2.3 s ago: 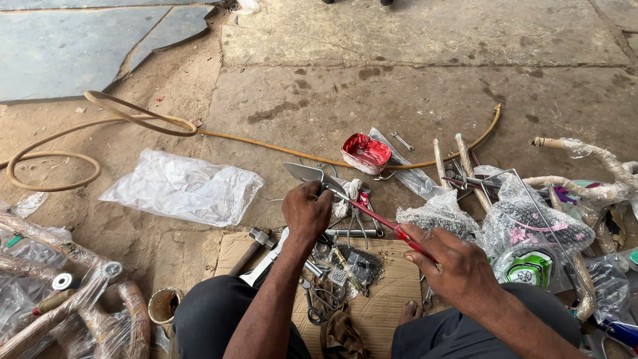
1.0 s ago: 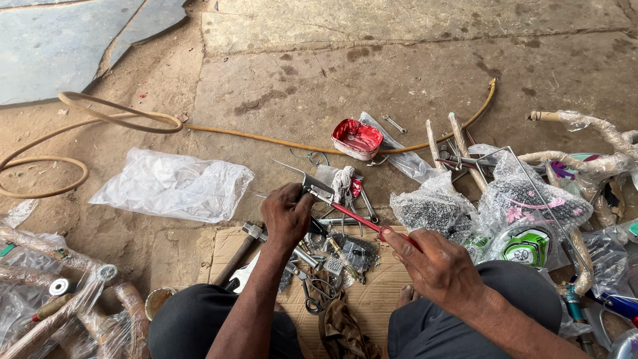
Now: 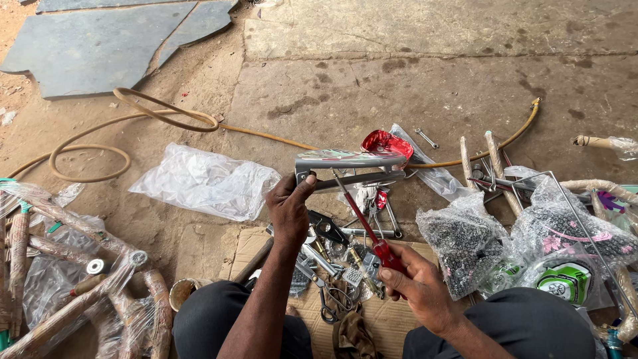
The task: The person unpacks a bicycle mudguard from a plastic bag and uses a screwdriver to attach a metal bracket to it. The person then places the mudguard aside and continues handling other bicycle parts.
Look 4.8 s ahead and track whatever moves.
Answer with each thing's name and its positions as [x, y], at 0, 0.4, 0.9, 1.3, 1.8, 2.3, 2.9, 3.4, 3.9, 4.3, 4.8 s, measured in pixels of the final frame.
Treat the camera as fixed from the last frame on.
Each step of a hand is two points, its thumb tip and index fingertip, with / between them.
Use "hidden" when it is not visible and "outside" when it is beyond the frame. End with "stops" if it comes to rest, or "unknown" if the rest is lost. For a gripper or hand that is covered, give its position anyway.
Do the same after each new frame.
grey printed bicycle guard with metal bracket: [349, 166] [340, 182] [336, 184] [302, 170] [269, 177] [273, 190] [300, 199] [308, 196] [281, 209] [284, 208] [291, 185]
red screwdriver: [371, 234] [405, 201] [399, 183] [365, 190] [360, 177] [426, 149] [368, 196] [377, 194] [376, 200] [354, 207] [371, 216]
left hand: [311, 179]/[313, 177] [333, 190]/[327, 200] [337, 185]/[329, 197] [318, 168]/[313, 182] [312, 168]/[306, 178] [308, 164]/[303, 175] [301, 172]/[291, 182] [314, 177]/[302, 184] [324, 178]/[317, 187] [319, 175]/[312, 186] [273, 161]/[272, 175]
right hand: [387, 268]/[381, 250] [402, 243]/[402, 209] [388, 191]/[381, 190] [342, 194]/[343, 189] [346, 175]/[342, 177] [419, 142]/[413, 144] [377, 203]/[374, 190] [385, 200]/[380, 189] [379, 203]/[375, 197] [357, 213]/[353, 203] [378, 238]/[369, 233]

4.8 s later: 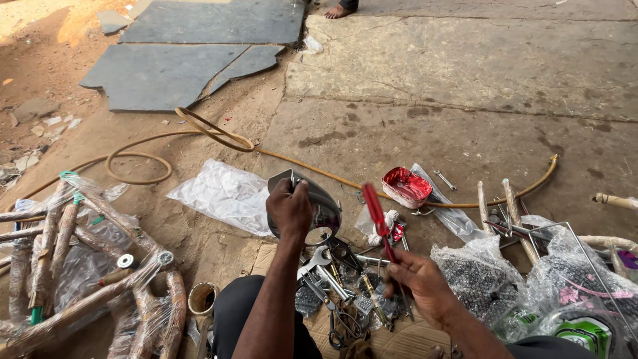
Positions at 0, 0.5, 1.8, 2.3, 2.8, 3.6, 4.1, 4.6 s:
grey printed bicycle guard with metal bracket: [315, 205] [335, 204] [348, 208] [348, 204] [350, 204] [352, 196] [352, 197] [360, 200]
red screwdriver: [387, 244] [407, 252] [405, 254] [419, 250] [413, 248] [414, 232] [409, 234] [416, 227]
left hand: [302, 182]/[300, 195] [332, 200]/[328, 204] [347, 217]/[346, 221] [351, 218]/[349, 221] [346, 213]/[352, 211] [350, 210]/[353, 209] stops
right hand: [392, 266]/[383, 261] [392, 279]/[397, 236] [438, 289]/[424, 259] [445, 270]/[448, 251] [424, 269]/[428, 248] [436, 246]/[436, 239] [428, 252]/[424, 244] [432, 245]/[431, 229]

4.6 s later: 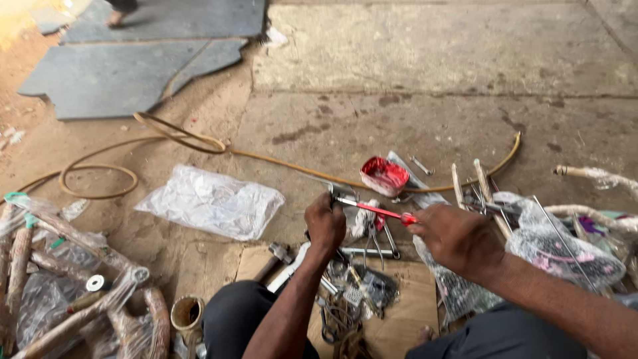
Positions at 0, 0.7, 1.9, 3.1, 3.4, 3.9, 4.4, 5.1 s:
grey printed bicycle guard with metal bracket: [341, 194] [334, 184] [327, 176] [325, 168] [320, 172] [367, 181] [372, 170] [353, 166]
red screwdriver: [399, 216] [391, 216] [383, 216] [388, 227] [418, 199] [426, 177] [443, 173] [420, 189]
left hand: [333, 203]/[335, 204] [327, 196]/[328, 196] [323, 189]/[323, 190] [322, 187]/[323, 190] [307, 182]/[313, 182] [384, 232]/[375, 226] [372, 255]/[364, 254] [364, 151]/[342, 139]
right hand: [416, 232]/[413, 217] [412, 226]/[402, 209] [401, 227]/[404, 218] [408, 220]/[387, 218] [398, 206]/[394, 206] [411, 176]/[390, 174] [405, 188]/[417, 178] [379, 209]/[390, 184]

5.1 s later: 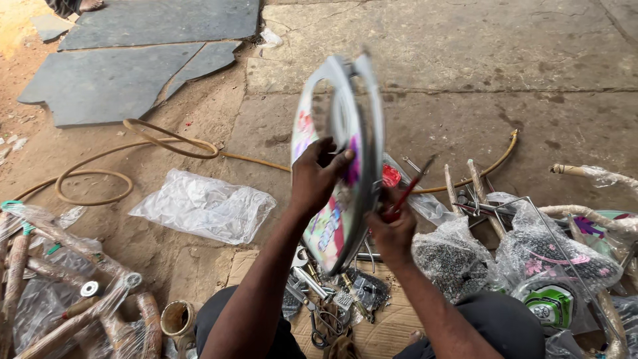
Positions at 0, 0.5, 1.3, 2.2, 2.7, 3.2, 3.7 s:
grey printed bicycle guard with metal bracket: [339, 170] [315, 189] [342, 243] [339, 257] [337, 255] [316, 200] [314, 201]
red screwdriver: [408, 191] [342, 223] [352, 192] [358, 192] [359, 198] [411, 265] [391, 291]
left hand: [347, 155]/[327, 143] [334, 186]/[325, 182] [328, 252]/[326, 245] [334, 235]/[336, 218] [342, 222]/[331, 227] [314, 186]/[304, 202] [315, 202]/[308, 213]
right hand: [367, 212]/[378, 187] [338, 240]/[339, 216] [347, 223]/[349, 202] [348, 228]/[343, 210] [344, 224]/[344, 203] [399, 265]/[398, 259] [388, 291]/[391, 293]

